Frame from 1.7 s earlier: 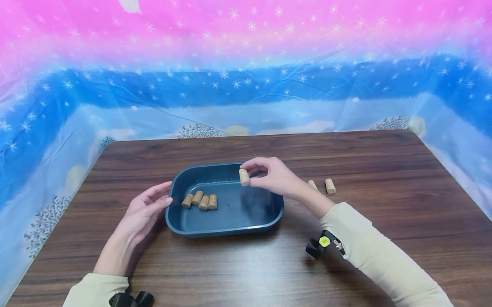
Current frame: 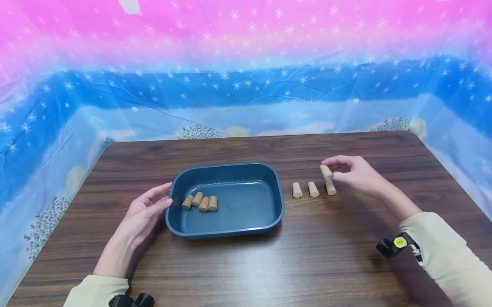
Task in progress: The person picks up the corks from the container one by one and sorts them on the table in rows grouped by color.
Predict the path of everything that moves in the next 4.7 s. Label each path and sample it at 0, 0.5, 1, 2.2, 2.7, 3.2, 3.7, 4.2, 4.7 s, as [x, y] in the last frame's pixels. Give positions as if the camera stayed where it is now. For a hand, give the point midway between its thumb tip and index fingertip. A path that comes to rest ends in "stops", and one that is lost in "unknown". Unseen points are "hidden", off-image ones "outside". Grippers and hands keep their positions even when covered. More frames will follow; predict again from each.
light beige cork: [327, 172] [343, 181] [346, 184] stops
right hand: [317, 168] [333, 176] [337, 180] [336, 182] [335, 176] [297, 166] [239, 179] [211, 185] [204, 195]

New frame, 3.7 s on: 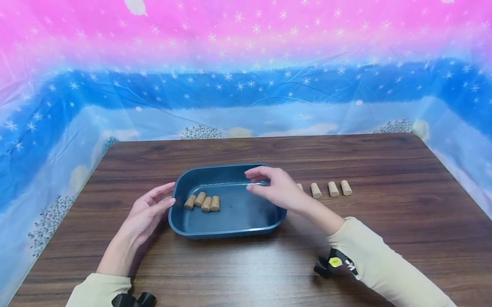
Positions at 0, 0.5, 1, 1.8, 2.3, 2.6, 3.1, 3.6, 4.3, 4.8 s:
brown cork: [215, 203] [215, 203] [215, 203] [215, 203] [216, 192] [220, 187] [229, 189] [249, 184] [275, 180] [291, 187]
right hand: [242, 179] [214, 185] [207, 196] [209, 201] [211, 190] [215, 187] [224, 188] [242, 183] [268, 178] [283, 184]

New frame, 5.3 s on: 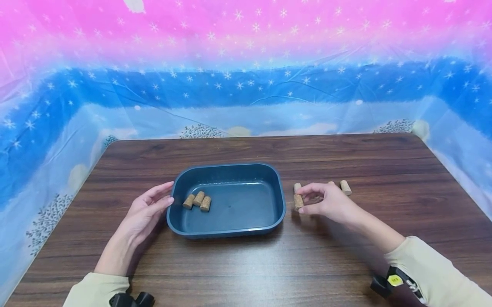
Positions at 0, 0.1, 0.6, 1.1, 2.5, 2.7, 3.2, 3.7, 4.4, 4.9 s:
brown cork: [298, 202] [300, 207] [302, 216] [302, 216] stops
right hand: [290, 199] [291, 203] [294, 213] [295, 213] [296, 213] [297, 204] [272, 188] [229, 196] [204, 201] [203, 202]

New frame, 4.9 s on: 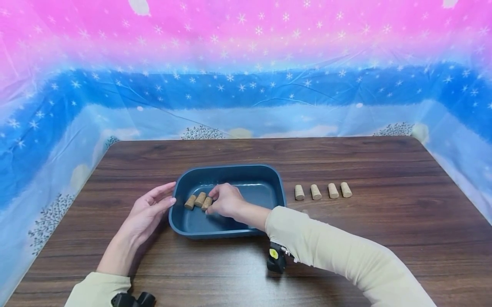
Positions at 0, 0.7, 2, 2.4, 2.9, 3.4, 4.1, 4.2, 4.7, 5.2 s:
brown cork: [207, 204] [208, 196] [269, 166] [293, 177] [310, 191] [319, 209] [322, 215] stops
right hand: [204, 203] [206, 195] [266, 166] [289, 177] [305, 189] [313, 205] [315, 210] stops

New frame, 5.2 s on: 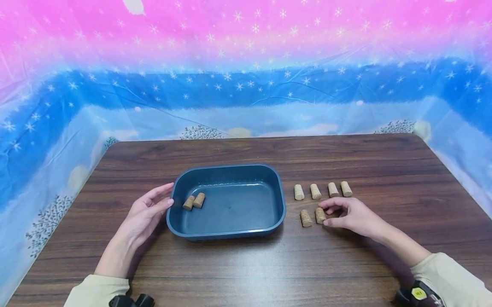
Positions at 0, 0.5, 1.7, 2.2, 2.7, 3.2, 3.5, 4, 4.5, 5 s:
brown cork: [199, 200] [199, 200] [199, 200] [199, 200] [199, 200] [198, 200] [199, 199] [202, 186] [218, 183] [248, 184]
right hand: [313, 211] [313, 205] [244, 183] [214, 189] [198, 194] [195, 198] [196, 197] [197, 185] [215, 183] [244, 182]

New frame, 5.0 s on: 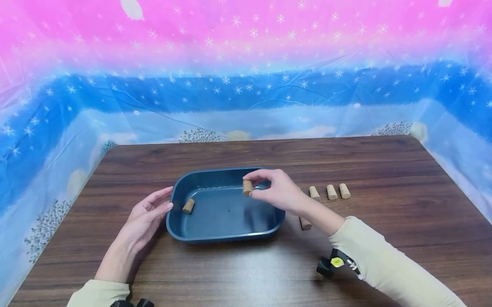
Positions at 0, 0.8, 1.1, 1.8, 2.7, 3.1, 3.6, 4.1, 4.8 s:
brown cork: [248, 187] [301, 185] [319, 194] [337, 211] [340, 216] stops
right hand: [243, 185] [295, 182] [311, 191] [328, 206] [331, 212] [331, 211] [329, 209] [316, 187] [254, 186]

